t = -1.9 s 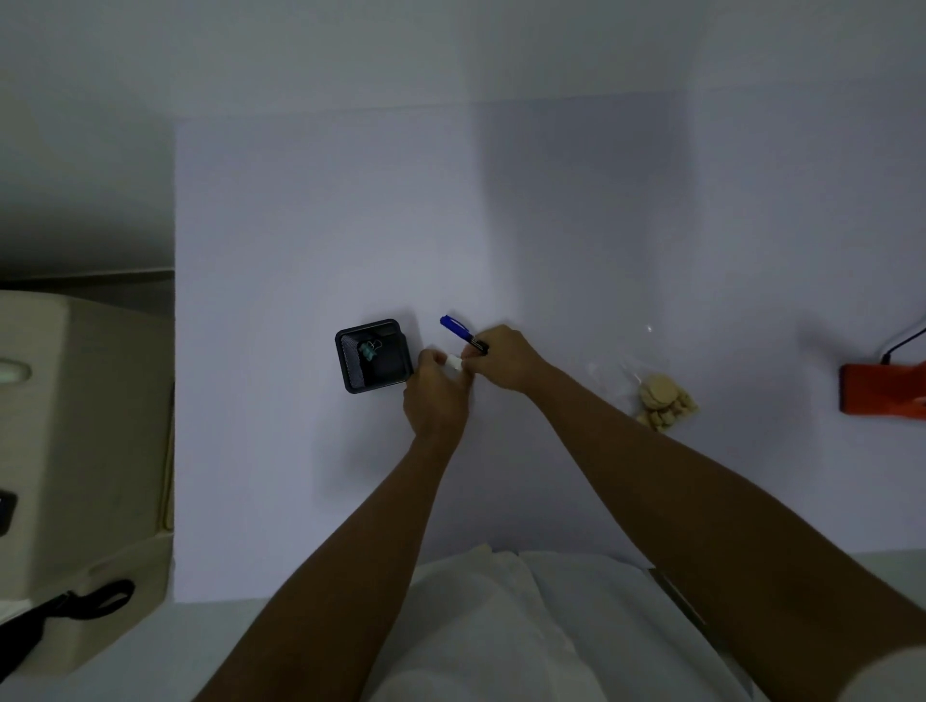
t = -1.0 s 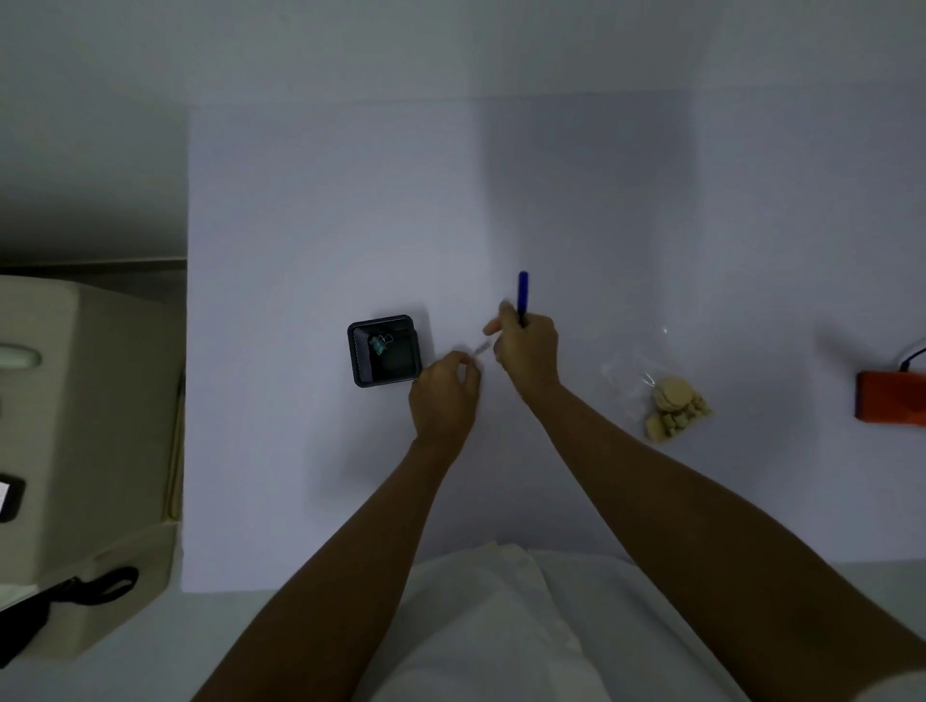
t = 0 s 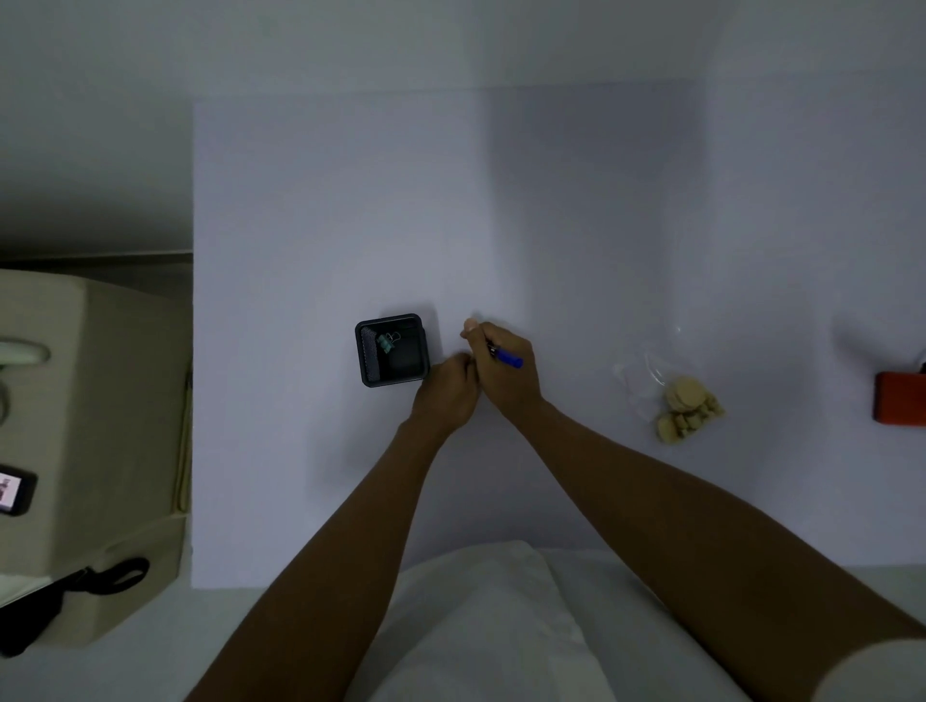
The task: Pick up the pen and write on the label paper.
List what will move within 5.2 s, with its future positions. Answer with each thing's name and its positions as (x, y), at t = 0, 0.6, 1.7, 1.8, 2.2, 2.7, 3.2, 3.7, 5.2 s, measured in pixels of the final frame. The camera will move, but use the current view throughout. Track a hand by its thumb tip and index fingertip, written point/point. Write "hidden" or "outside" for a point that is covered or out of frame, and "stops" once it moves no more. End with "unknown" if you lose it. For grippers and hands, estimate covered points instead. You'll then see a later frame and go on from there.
right hand: (473, 326)/(470, 352) (475, 333)/(486, 365) (486, 337)/(497, 368) (487, 335)/(497, 368) (480, 339)/(487, 368) (481, 342)/(488, 371) (484, 340)/(493, 372) stops

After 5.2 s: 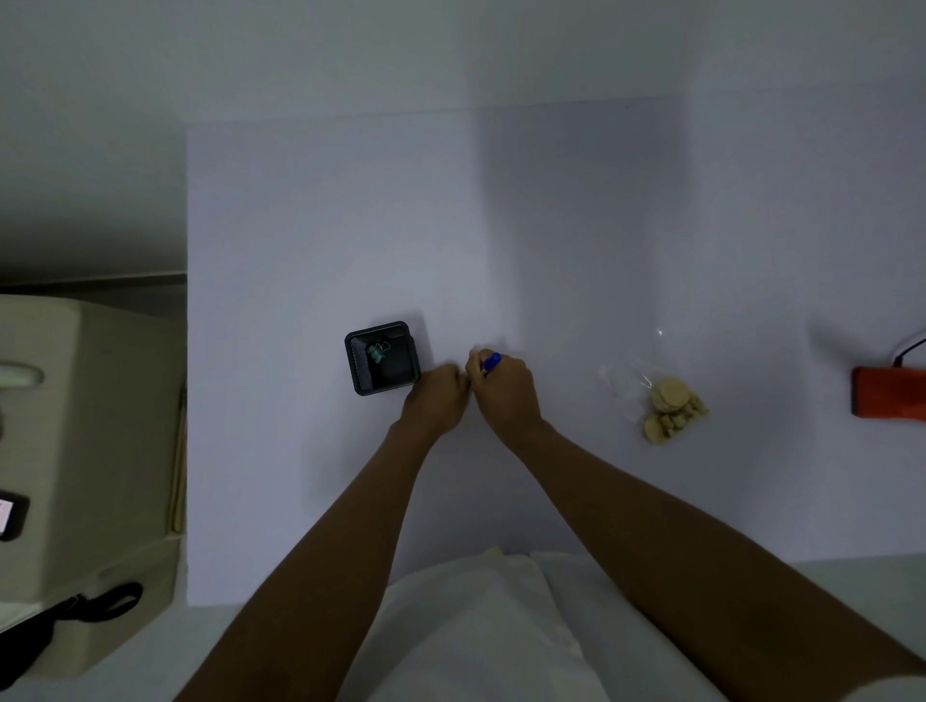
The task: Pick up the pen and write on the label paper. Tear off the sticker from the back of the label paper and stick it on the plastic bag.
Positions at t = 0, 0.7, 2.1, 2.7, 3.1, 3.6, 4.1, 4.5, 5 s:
blue marker pen: (489, 365) (503, 366) (531, 412) (513, 421) (522, 424) (341, 363) (378, 358) (386, 364) (396, 370)
left hand: (464, 376)/(459, 397) (464, 377)/(457, 400) (481, 444)/(447, 347) (455, 442)/(445, 424) (457, 455)/(457, 464) (328, 351)/(326, 346) (385, 358)/(377, 348) (423, 351)/(407, 330) (460, 376)/(461, 397)
right hand: (478, 352)/(483, 384) (480, 341)/(480, 366) (509, 371)/(482, 412) (476, 393)/(481, 448) (477, 397)/(483, 447) (508, 365)/(503, 379) (490, 390)/(489, 377) (488, 390)/(483, 369) (489, 388)/(484, 369)

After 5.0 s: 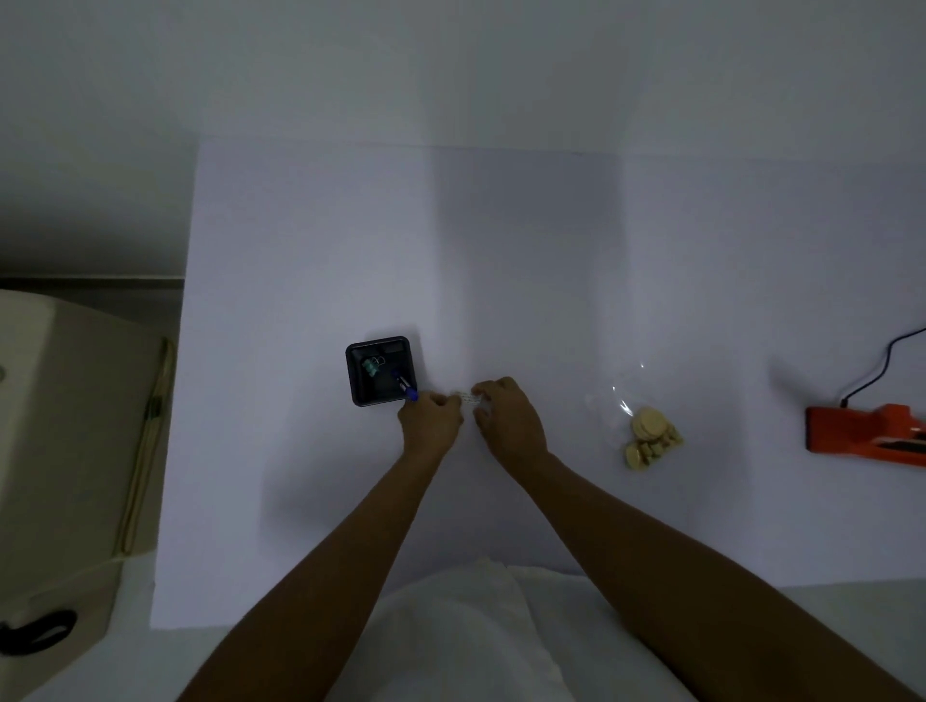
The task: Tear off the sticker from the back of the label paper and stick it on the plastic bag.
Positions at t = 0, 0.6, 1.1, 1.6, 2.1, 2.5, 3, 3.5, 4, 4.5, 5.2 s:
small white label sticker: (470, 401) (467, 398) (482, 401) (472, 413) (480, 431) (489, 432) (469, 419) (402, 391) (400, 396) (506, 402) (675, 419)
left hand: (455, 395)/(454, 417) (453, 401)/(458, 402) (465, 402)/(473, 409) (453, 411)/(467, 412) (478, 442)/(465, 423) (488, 446)/(472, 426) (456, 420)/(461, 418) (390, 394)/(397, 404) (390, 401)/(394, 401) (517, 427)/(514, 412) (635, 435)/(623, 429)
right hand: (482, 409)/(477, 390) (467, 409)/(469, 399) (495, 408)/(489, 410) (505, 427)/(493, 416) (507, 438)/(497, 435) (514, 433)/(506, 430) (486, 422)/(481, 421) (451, 419)/(447, 425) (450, 411)/(449, 417) (530, 425)/(508, 419) (685, 422)/(678, 436)

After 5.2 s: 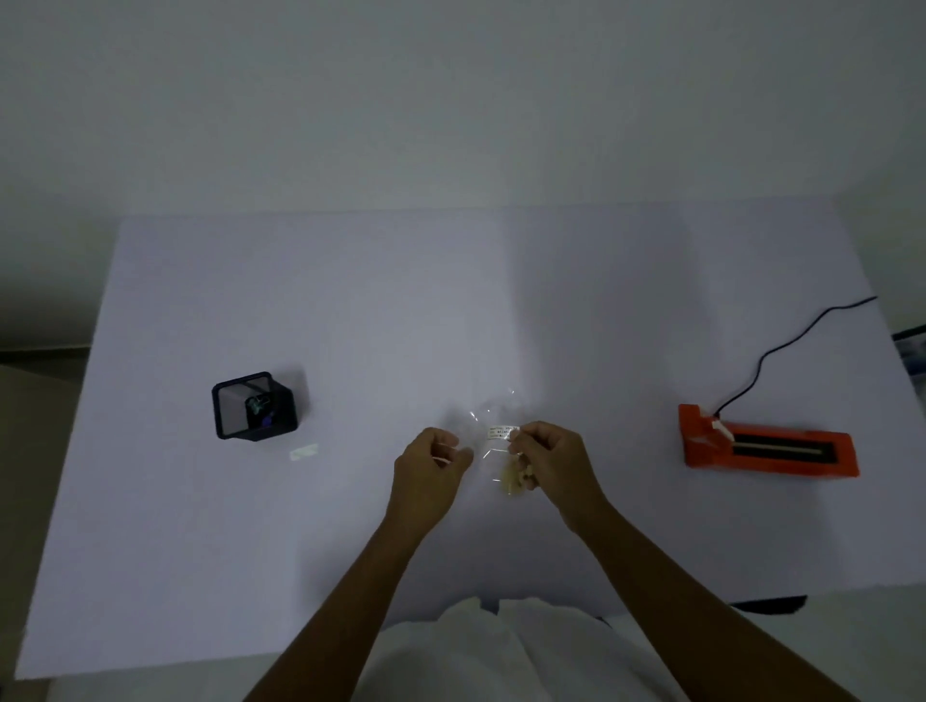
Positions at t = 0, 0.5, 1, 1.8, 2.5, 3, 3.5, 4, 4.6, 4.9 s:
small white label sticker: (502, 433) (507, 421) (500, 436) (499, 446) stops
left hand: (468, 451)/(458, 446) (492, 440)/(484, 434) (499, 434)/(496, 443) (488, 445)/(486, 439) (493, 445)/(494, 443) (496, 451)/(495, 450) (495, 451)/(492, 447) (492, 453)/(491, 444) (491, 452)/(491, 443) (501, 450)/(494, 443)
right hand: (516, 436)/(510, 449) (516, 418)/(520, 429) (510, 428)/(526, 438) (509, 439)/(509, 443) (512, 438)/(514, 443) (510, 442)/(516, 448) (509, 446)/(517, 454) (510, 446)/(525, 447) (518, 442)/(530, 441) (509, 445)/(528, 439)

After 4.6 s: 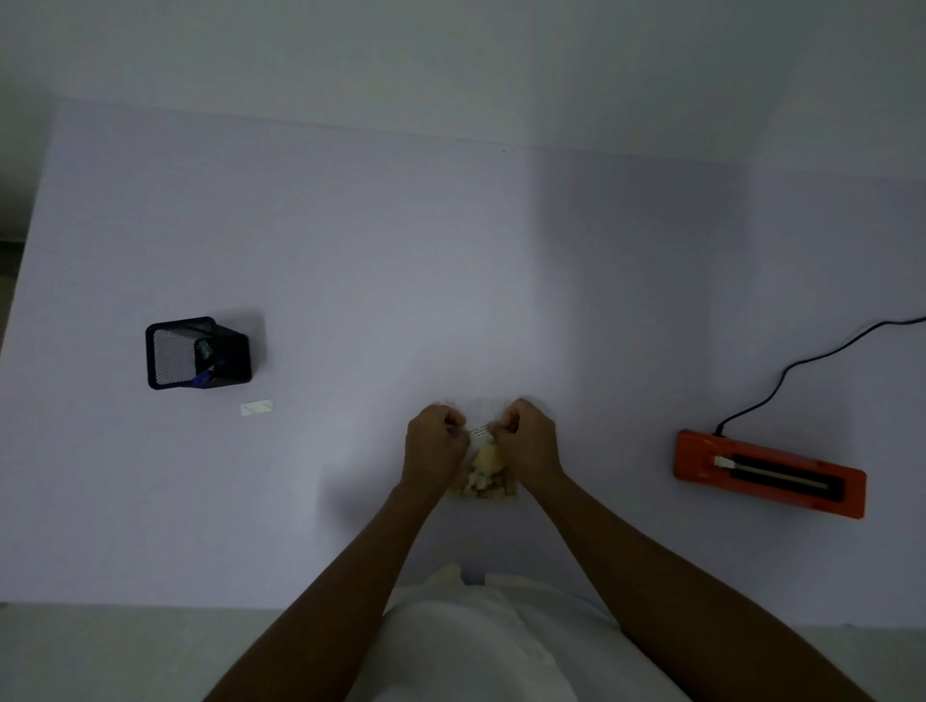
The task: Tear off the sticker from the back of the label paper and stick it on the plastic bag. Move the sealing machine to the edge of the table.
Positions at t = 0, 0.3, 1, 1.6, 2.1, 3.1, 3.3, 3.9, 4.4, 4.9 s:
small white label sticker: (479, 433) (477, 430) (450, 285) stops
clear plastic bag of biscuits: (485, 454) (485, 454) (485, 454) (466, 338) (453, 300) (444, 303) stops
black mesh pen holder: (198, 353) (198, 353) (198, 353) (198, 353) (198, 353) (243, 318) (252, 287) (237, 275) (222, 279) (222, 279)
left hand: (461, 434)/(462, 425) (472, 434)/(465, 425) (445, 442)/(430, 435) (418, 339)/(423, 354) (422, 310)/(404, 299) (110, 294)/(165, 296) (114, 247)/(174, 258) (93, 241)/(115, 225) (476, 383)/(485, 368) (682, 452)/(688, 468)
right hand: (492, 427)/(505, 430) (482, 429)/(502, 427) (514, 446)/(528, 452) (488, 352)/(495, 349) (470, 316)/(483, 314) (199, 304)/(180, 337) (195, 260)/(188, 296) (230, 282)/(228, 293) (537, 428)/(525, 419) (793, 544)/(791, 530)

